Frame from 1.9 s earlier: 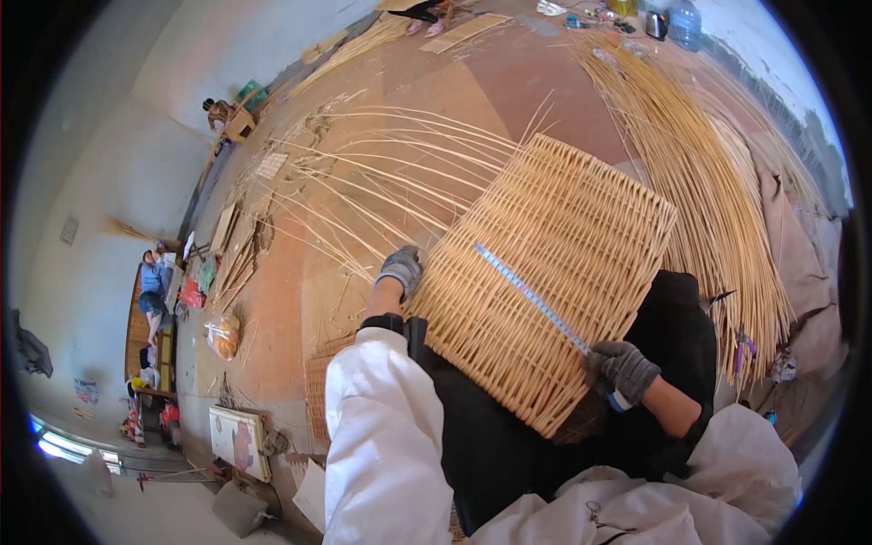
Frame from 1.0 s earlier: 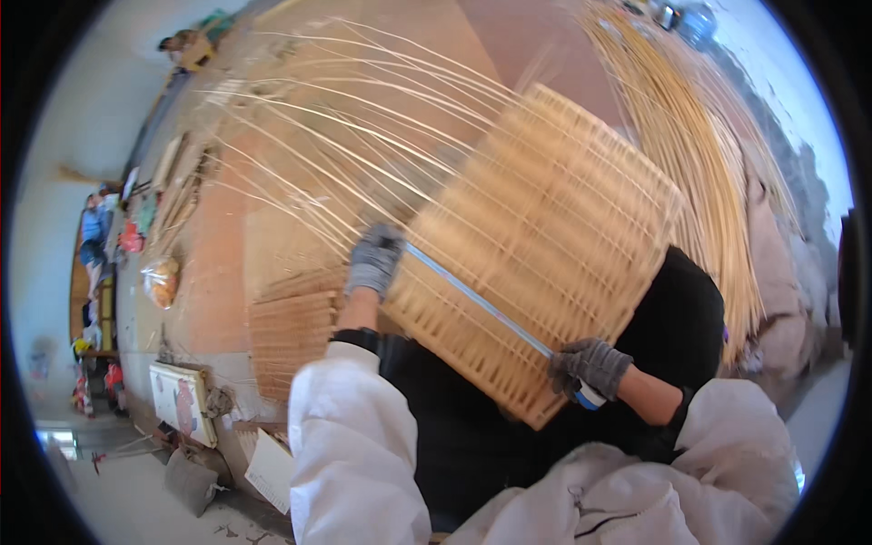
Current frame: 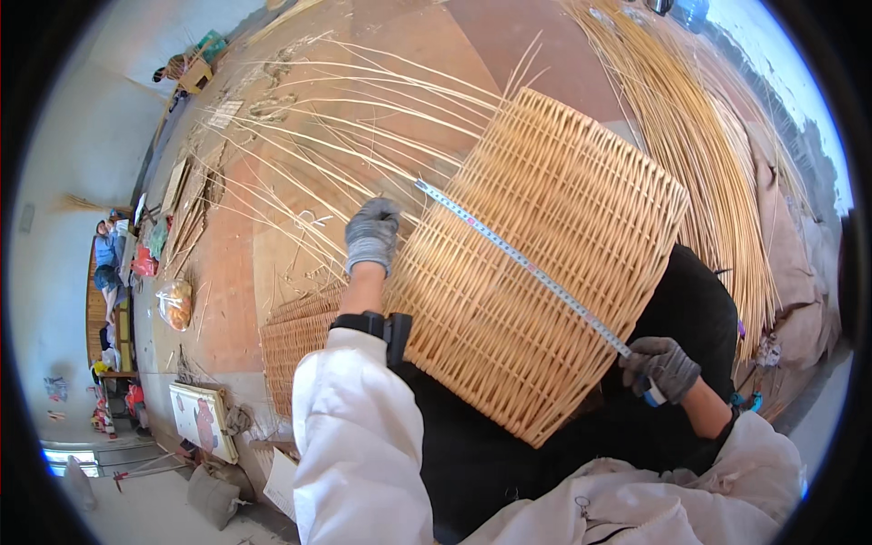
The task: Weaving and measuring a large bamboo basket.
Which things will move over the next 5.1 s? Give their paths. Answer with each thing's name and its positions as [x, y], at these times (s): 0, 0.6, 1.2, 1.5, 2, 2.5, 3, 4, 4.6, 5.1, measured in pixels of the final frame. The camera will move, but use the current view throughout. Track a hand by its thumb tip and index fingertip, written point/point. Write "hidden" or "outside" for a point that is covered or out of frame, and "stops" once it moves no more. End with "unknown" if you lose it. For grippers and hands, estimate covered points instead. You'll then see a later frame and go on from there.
woven wicker basket: [534, 263] [546, 264] [536, 264] [532, 260] [533, 266] [533, 263] [533, 265] [554, 259] [558, 253] [559, 248]
blue tape measure: [545, 279] [555, 294] [546, 300] [540, 287] [534, 315] [527, 322] [589, 191] [594, 204] [625, 185] [616, 189]
left hand: [395, 213]/[393, 211] [423, 219]/[421, 213] [414, 216]/[414, 209] [394, 205]/[394, 208] [394, 237]/[391, 233] [387, 225]/[387, 218] [417, 219]/[406, 220] [443, 176]/[418, 191] [458, 142]/[430, 157] [481, 119]/[462, 124]
right hand: [629, 360]/[624, 365] [635, 356]/[634, 361] [622, 356]/[613, 355] [629, 356]/[623, 363] [614, 372]/[607, 379] [610, 378]/[602, 382] [642, 270]/[636, 271] [668, 278]/[661, 286] [701, 259]/[697, 268] [702, 254]/[698, 262]

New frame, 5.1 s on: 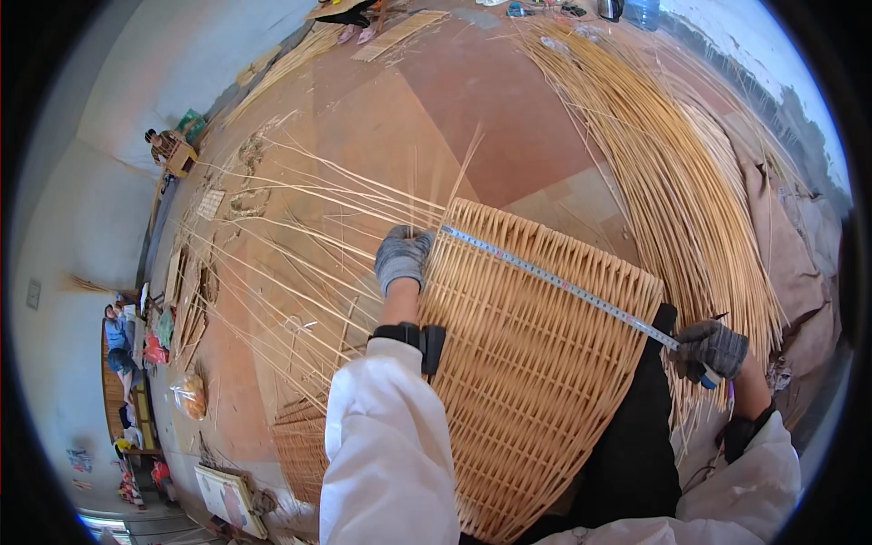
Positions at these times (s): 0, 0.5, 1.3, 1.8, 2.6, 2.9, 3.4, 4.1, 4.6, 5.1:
woven wicker basket: [529, 354] [497, 386] [508, 385] [545, 367] [471, 317] [481, 329] [479, 347] [491, 382] [544, 419] [525, 397]
blue tape measure: [579, 293] [568, 355] [672, 286] [755, 253] [528, 384] [513, 368] [497, 413] [505, 444] [535, 435] [511, 487]
left hand: [429, 232]/[413, 237] [401, 273]/[397, 260] [413, 270]/[411, 262] [365, 259]/[347, 253] [336, 366]/[332, 357] [336, 388]/[313, 392] [320, 341]/[317, 324] [339, 378]/[314, 350] [385, 395]/[333, 340] [313, 372]/[317, 357]
right hand: [679, 352]/[676, 359] [653, 400]/[649, 407] [679, 344]/[672, 352] [740, 335]/[733, 336] [651, 453]/[644, 453] [649, 423]/[644, 420] [615, 461]/[605, 453] [620, 494]/[611, 483] [628, 508]/[618, 503] [611, 541]/[600, 538]

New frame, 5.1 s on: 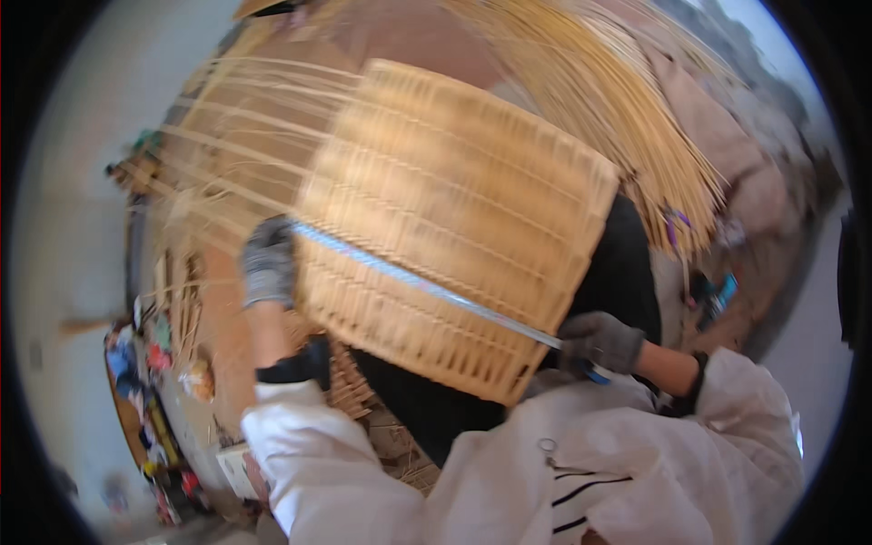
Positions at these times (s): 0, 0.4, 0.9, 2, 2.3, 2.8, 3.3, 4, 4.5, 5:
woven wicker basket: [450, 229] [441, 233] [443, 233] [436, 241] [430, 244] [441, 231] [454, 227] [431, 246] [451, 232] [428, 246]
blue tape measure: [450, 294] [447, 308] [482, 119] [473, 252] [473, 251] [481, 184] [482, 193] [489, 220] [514, 159] [518, 174]
left hand: [286, 233]/[288, 223] [276, 229]/[274, 221] [288, 200]/[272, 227] [293, 172]/[284, 180] [291, 173]/[285, 182] [310, 168]/[308, 174] [317, 137]/[320, 131] [307, 145]/[311, 142] [329, 138]/[318, 148] [311, 140]/[310, 148]
right hand: [568, 346]/[557, 348] [560, 360]/[547, 348] [572, 209]/[561, 210] [581, 303]/[566, 301] [582, 305]/[569, 306] [599, 274]/[594, 283] [607, 254]/[603, 263] [592, 274]/[580, 277] [639, 213]/[629, 213] [618, 223]/[604, 215]

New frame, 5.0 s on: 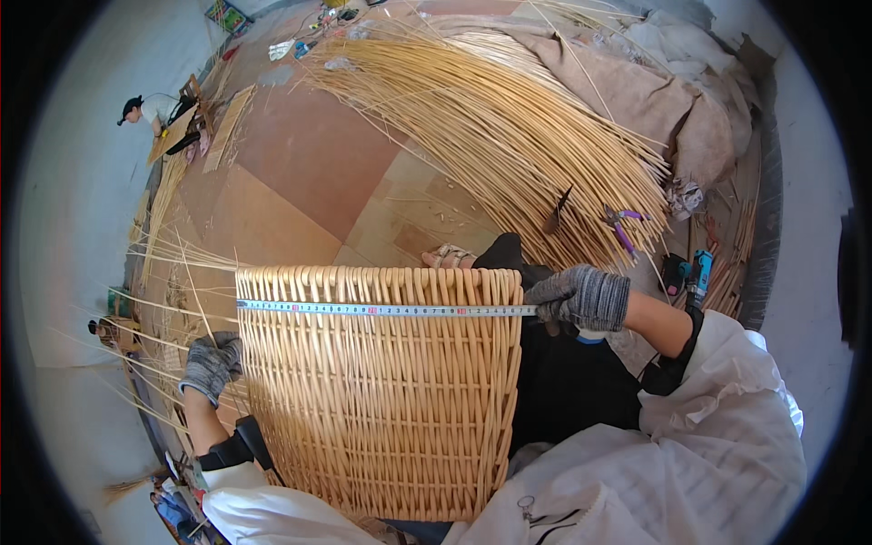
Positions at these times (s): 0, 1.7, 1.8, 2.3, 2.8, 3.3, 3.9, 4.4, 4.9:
woven wicker basket: [379, 384] [381, 387] [382, 385] [398, 365] [393, 388] [345, 338] [373, 354] [382, 343] [376, 360]
blue tape measure: [420, 311] [412, 375] [410, 373] [476, 371] [564, 288] [493, 363] [434, 385] [408, 355] [394, 361]
left hand: [236, 338]/[240, 341] [231, 354]/[234, 343] [235, 354]/[238, 342] [248, 266]/[249, 266] [217, 251]/[231, 289] [306, 433]/[288, 414] [363, 460]/[348, 444] [311, 385]/[305, 388] [319, 423]/[316, 416]
right hand: [543, 313]/[526, 306] [536, 378]/[523, 380] [539, 376]/[525, 378] [582, 321]/[569, 317] [550, 283]/[538, 282] [509, 423]/[498, 408] [520, 375]/[520, 371] [500, 347]/[501, 345] [474, 351]/[479, 352]

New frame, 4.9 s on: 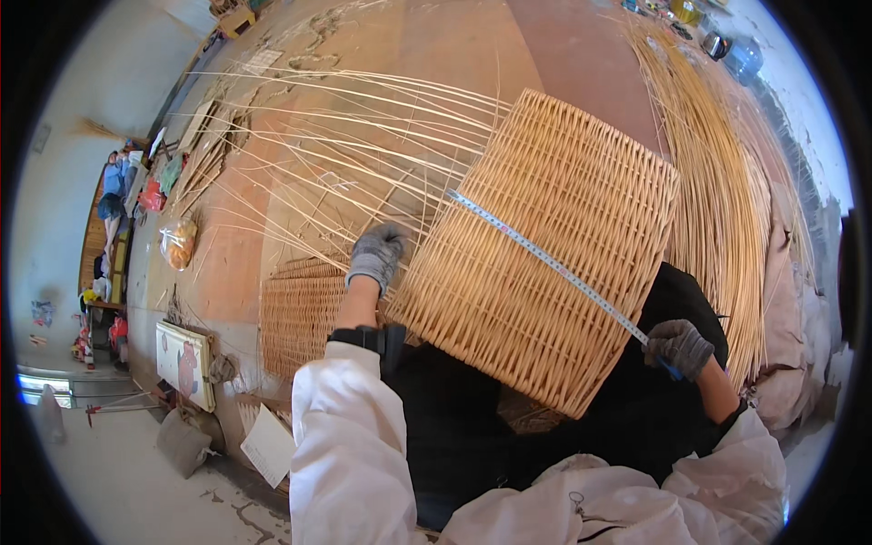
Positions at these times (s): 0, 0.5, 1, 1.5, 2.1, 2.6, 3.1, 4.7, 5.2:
woven wicker basket: [538, 252] [537, 250] [532, 250] [535, 256] [541, 255] [544, 254] [547, 259] [562, 258] [560, 260]
blue tape measure: [567, 274] [543, 313] [593, 329] [580, 229] [584, 209] [598, 214] [625, 235] [642, 164] [641, 164]
left hand: [409, 238]/[408, 229] [410, 250]/[408, 239] [396, 256]/[396, 240] [408, 235]/[405, 224] [420, 229]/[408, 233] [428, 217]/[411, 221] [444, 200]/[429, 199] [476, 147]/[454, 156] [486, 131]/[470, 130]
right hand: [648, 340]/[645, 344] [636, 355]/[634, 357] [617, 369]/[614, 372] [628, 340]/[626, 339] [627, 315]/[623, 319] [628, 317]/[624, 321] [658, 316]/[657, 320] [694, 270]/[693, 274] [689, 243]/[688, 247]

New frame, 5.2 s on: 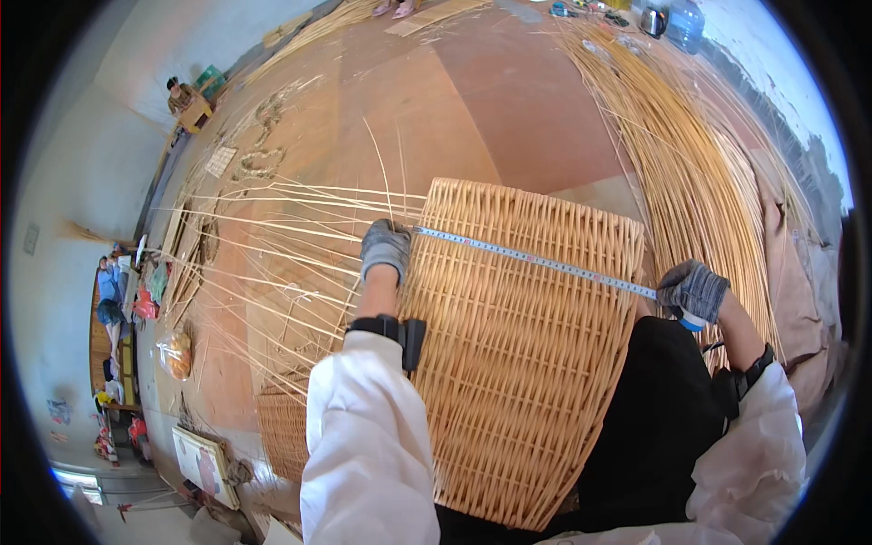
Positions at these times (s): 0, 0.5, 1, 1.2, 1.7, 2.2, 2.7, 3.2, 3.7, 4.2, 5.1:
woven wicker basket: [518, 347] [484, 345] [502, 335] [556, 349] [488, 312] [530, 369] [537, 373] [539, 376] [526, 388] [532, 397] [520, 379]
blue tape measure: [559, 267] [609, 276] [774, 276] [742, 298] [751, 417] [737, 388] stops
purple-handled pruning shears: hidden hidden hidden [734, 400] [734, 400] [730, 411] [726, 422] [655, 359] [524, 263] [489, 295] [520, 349]
left hand: [407, 227]/[393, 228] [390, 228]/[385, 228] [418, 209]/[414, 216] [493, 179]/[490, 188] [417, 171]/[418, 159] [466, 196]/[448, 197] [474, 219]/[470, 197] [475, 210]/[461, 200] [447, 205]/[446, 200] [429, 203]/[440, 223] [423, 305]/[406, 293]
right hand: [662, 299]/[661, 303] [644, 310]/[644, 310] [719, 319]/[705, 322] [674, 357]/[670, 350] [718, 416]/[714, 412] [703, 421]/[720, 400] [707, 446]/[701, 435] [635, 410]/[644, 401] [552, 304]/[575, 242] [527, 331]/[535, 281] [535, 396]/[553, 354]

